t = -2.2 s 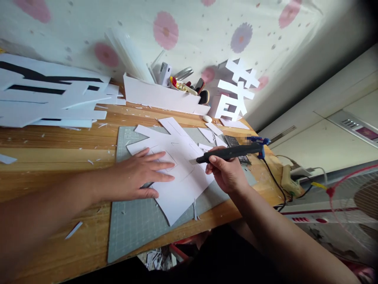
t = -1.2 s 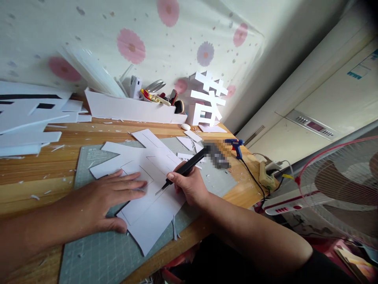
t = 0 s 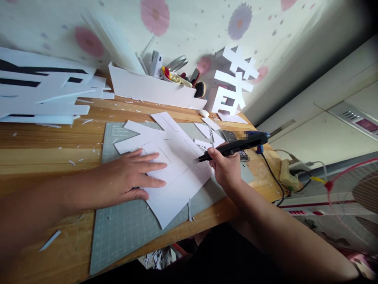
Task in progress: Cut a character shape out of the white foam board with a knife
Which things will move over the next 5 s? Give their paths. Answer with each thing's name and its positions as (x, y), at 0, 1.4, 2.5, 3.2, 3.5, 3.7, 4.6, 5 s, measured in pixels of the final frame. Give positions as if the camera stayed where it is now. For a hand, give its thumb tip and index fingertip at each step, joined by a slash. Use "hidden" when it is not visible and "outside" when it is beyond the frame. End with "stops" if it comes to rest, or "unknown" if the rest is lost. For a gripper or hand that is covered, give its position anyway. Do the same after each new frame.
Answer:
black utility knife: (232, 148) (196, 140) (197, 146) (200, 150) (202, 153) (204, 154) (209, 159) (212, 162)
left hand: (148, 195)/(164, 187) (152, 213)/(171, 182) (154, 211)/(171, 181) stops
right hand: (206, 148)/(216, 156) (173, 138)/(175, 134) (174, 144)/(176, 140) (177, 147)/(179, 144) (179, 150)/(181, 146) (181, 151)/(182, 146) (186, 155)/(187, 151) (188, 158)/(189, 154)

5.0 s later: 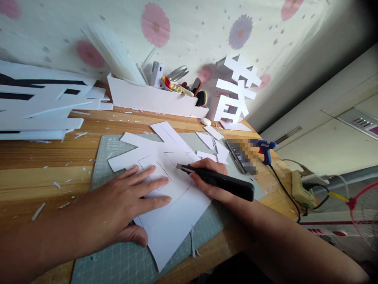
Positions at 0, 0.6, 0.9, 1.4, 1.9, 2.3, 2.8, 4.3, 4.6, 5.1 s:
black utility knife: (218, 180) (222, 182) (225, 184) (230, 184) (236, 189) (246, 196) (267, 215) (268, 251) (291, 252) (212, 152)
left hand: (149, 241)/(172, 201) (145, 239)/(171, 200) (144, 238)/(171, 200) (145, 237)/(171, 200) (144, 238)/(169, 200) (145, 238)/(170, 199) (145, 236)/(171, 200) (151, 237)/(169, 199) (149, 231)/(170, 198) (161, 223)/(172, 192)
right hand: (190, 175)/(192, 170) (195, 177)/(195, 173) (197, 179)/(197, 175) (200, 181)/(199, 177) (203, 185)/(204, 182) (211, 192)/(211, 190) (227, 207)/(224, 205) (231, 231)/(230, 220) (242, 225)/(241, 214) (186, 152)/(186, 143)

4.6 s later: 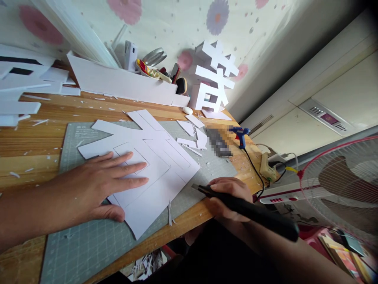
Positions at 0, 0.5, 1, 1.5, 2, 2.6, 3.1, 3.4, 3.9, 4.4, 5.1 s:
black utility knife: (243, 208) (187, 137) (177, 141) (176, 141) (174, 142) (176, 143) (180, 148) (185, 152) (192, 158) (200, 163) (224, 179)
left hand: (128, 212)/(148, 181) (140, 204)/(152, 176) (144, 208)/(153, 175) (143, 209)/(154, 176) (146, 208)/(153, 175) (146, 209)/(153, 175) (146, 207)/(152, 174) (144, 207)/(153, 175) (143, 204)/(154, 171) stops
right hand: (210, 196)/(210, 187) (161, 137)/(163, 130) (153, 142)/(154, 134) (151, 143)/(152, 134) (150, 144)/(151, 136) (153, 146)/(152, 139) (157, 151)/(156, 144) (161, 156)/(159, 149) (167, 162)/(164, 154) (175, 167)/(171, 159) (196, 183)/(189, 179)

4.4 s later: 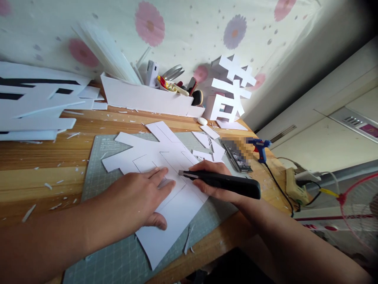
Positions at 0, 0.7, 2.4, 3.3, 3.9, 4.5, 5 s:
black utility knife: (221, 181) (252, 204) (208, 159) (202, 165) (203, 169) (206, 169) (209, 170)
white foam board with traced character: (158, 184) (158, 184) (154, 213) (154, 209) stops
left hand: (157, 222)/(169, 185) (158, 219)/(170, 186) (141, 192)/(157, 188) (138, 197)/(156, 191) (139, 198)/(158, 187) stops
right hand: (193, 184)/(189, 174) (217, 205)/(209, 199) (178, 169)/(179, 158) (173, 171)/(171, 163) (175, 173)/(173, 167) (178, 174)/(177, 169) (182, 176)/(178, 171)

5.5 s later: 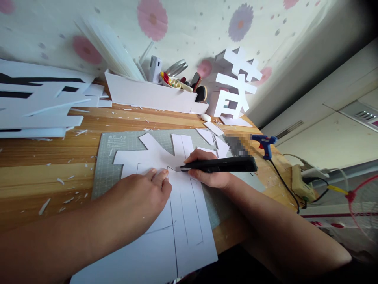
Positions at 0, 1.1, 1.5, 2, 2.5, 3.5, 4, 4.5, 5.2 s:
black utility knife: (217, 165) (208, 162) (207, 164) (212, 162) (215, 162) (216, 153) (205, 159) (203, 160) (203, 163)
white foam board with traced character: (161, 205) (161, 205) (161, 205) (161, 205) (161, 205) (162, 174) stops
left hand: (143, 195)/(164, 181) (148, 197)/(166, 185) (145, 196)/(164, 185) (143, 196)/(164, 183) (143, 195)/(164, 183) (170, 230)/(189, 217) (179, 226)/(180, 196) (181, 225)/(182, 197) (179, 234)/(181, 197)
right hand: (189, 173)/(186, 168) (179, 166)/(177, 159) (179, 168)/(175, 162) (184, 169)/(182, 165) (187, 171)/(185, 166) (192, 149)/(192, 143) (175, 156)/(179, 148) (175, 157)/(177, 149) (176, 159)/(177, 151)

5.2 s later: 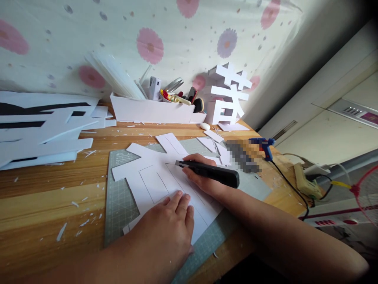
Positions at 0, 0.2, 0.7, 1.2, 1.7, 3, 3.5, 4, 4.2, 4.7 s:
black utility knife: (210, 172) (210, 173) (214, 178) (217, 182) (221, 185) (237, 199) (245, 205) (261, 225) (269, 235) (288, 263)
left hand: (194, 247)/(191, 208) (193, 255)/(190, 208) (194, 247)/(191, 208) (191, 243)/(191, 209) (191, 244)/(191, 208) (189, 245)/(189, 208) (187, 241)/(189, 207) (186, 237)/(192, 205) (185, 236)/(192, 206) (184, 235)/(191, 207)
right hand: (183, 170)/(183, 163) (184, 172)/(184, 164) (187, 176)/(186, 169) (189, 179)/(188, 172) (191, 183)/(190, 175) (202, 195)/(200, 188) (207, 200)/(205, 192) (217, 213)/(214, 205) (223, 220)/(218, 212) (235, 235)/(230, 226)

